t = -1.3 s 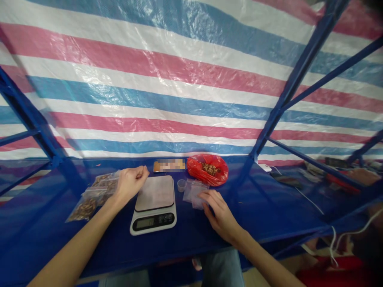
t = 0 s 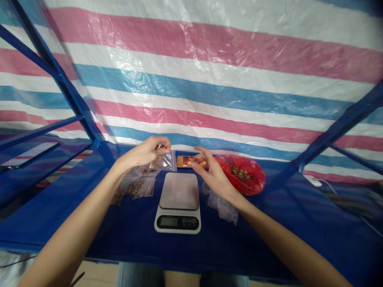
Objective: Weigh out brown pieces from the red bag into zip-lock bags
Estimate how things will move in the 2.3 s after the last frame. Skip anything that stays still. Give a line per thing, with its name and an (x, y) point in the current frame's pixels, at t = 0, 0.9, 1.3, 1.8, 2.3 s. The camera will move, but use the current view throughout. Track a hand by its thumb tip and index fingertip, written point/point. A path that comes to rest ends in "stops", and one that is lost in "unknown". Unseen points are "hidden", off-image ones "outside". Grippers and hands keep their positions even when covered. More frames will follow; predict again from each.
small zip-lock bag of brown pieces: (160, 162) (186, 144) (189, 147) (194, 150) (199, 150)
left hand: (168, 151)/(166, 154) (182, 138)/(186, 138) (191, 134)/(187, 138) (201, 146)/(199, 153) (194, 146)/(185, 149)
right hand: (193, 162)/(195, 150) (186, 142)/(186, 146) (190, 140)/(191, 144) unknown

